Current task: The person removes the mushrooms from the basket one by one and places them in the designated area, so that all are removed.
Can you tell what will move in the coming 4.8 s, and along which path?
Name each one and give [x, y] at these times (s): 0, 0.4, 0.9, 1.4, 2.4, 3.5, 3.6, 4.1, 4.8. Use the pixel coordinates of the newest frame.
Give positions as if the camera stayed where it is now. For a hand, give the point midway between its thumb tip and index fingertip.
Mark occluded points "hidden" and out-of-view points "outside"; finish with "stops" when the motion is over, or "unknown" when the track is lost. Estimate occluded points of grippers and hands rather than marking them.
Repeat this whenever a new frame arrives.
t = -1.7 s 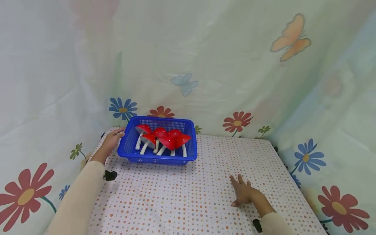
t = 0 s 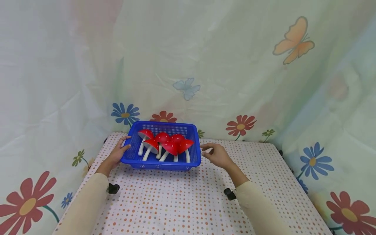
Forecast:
red-capped toy mushroom: [186, 148] [186, 148] [186, 149] [186, 149] [187, 149] [191, 146] [190, 146] [203, 138] [208, 141]
right hand: [208, 151] [190, 145] [195, 148] [194, 145] [193, 144] [205, 137] [205, 138] [216, 131] [222, 136]

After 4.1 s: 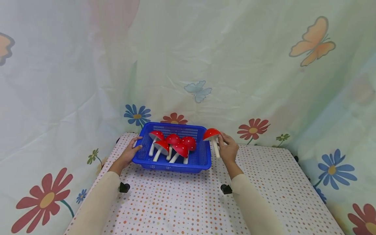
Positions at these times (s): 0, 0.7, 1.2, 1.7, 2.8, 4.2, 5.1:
red-capped toy mushroom: [213, 140] [219, 144] [217, 150] stops
right hand: [227, 134] [233, 139] [232, 146] [242, 147] [194, 152] [194, 144] [194, 145]

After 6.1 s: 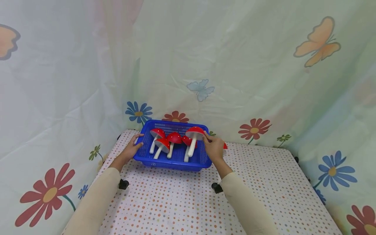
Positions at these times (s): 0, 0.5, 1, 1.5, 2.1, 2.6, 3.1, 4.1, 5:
red-capped toy mushroom: [194, 138] [227, 136] [238, 149] [236, 153] [240, 156] [245, 158] [241, 156] [238, 150] [239, 153]
right hand: [212, 133] [246, 132] [257, 146] [255, 150] [263, 160] [265, 163] [259, 155] [255, 146] [259, 153]

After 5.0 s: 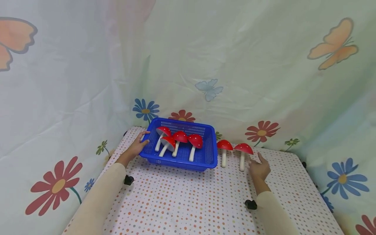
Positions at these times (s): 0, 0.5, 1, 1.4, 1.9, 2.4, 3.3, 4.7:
red-capped toy mushroom: [167, 146] [167, 146] [167, 146] [167, 146] [167, 145] [180, 142] [189, 150] [207, 141]
right hand: [265, 156] [232, 136] [187, 141] [182, 147] [185, 145] [194, 134] [200, 143] [220, 132]

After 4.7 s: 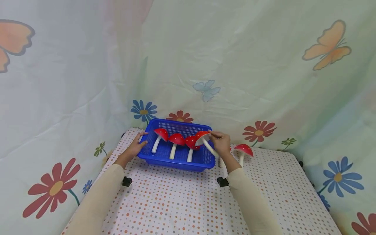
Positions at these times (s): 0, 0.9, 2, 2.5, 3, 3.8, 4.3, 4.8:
red-capped toy mushroom: [205, 142] [267, 152] [262, 159] [266, 164] stops
right hand: [218, 133] [284, 147] [274, 158] [286, 170] [286, 165] [206, 140] [189, 135] [193, 143]

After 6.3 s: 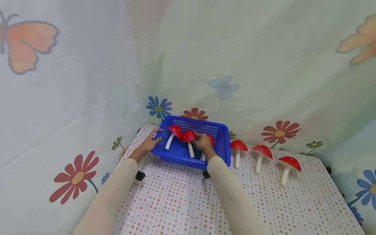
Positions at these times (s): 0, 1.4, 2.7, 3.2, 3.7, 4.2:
red-capped toy mushroom: [189, 142] [189, 141] [202, 140] [226, 144] [243, 166] [236, 176]
right hand: [202, 136] [201, 135] [216, 132] [244, 140] [261, 162] [252, 171]

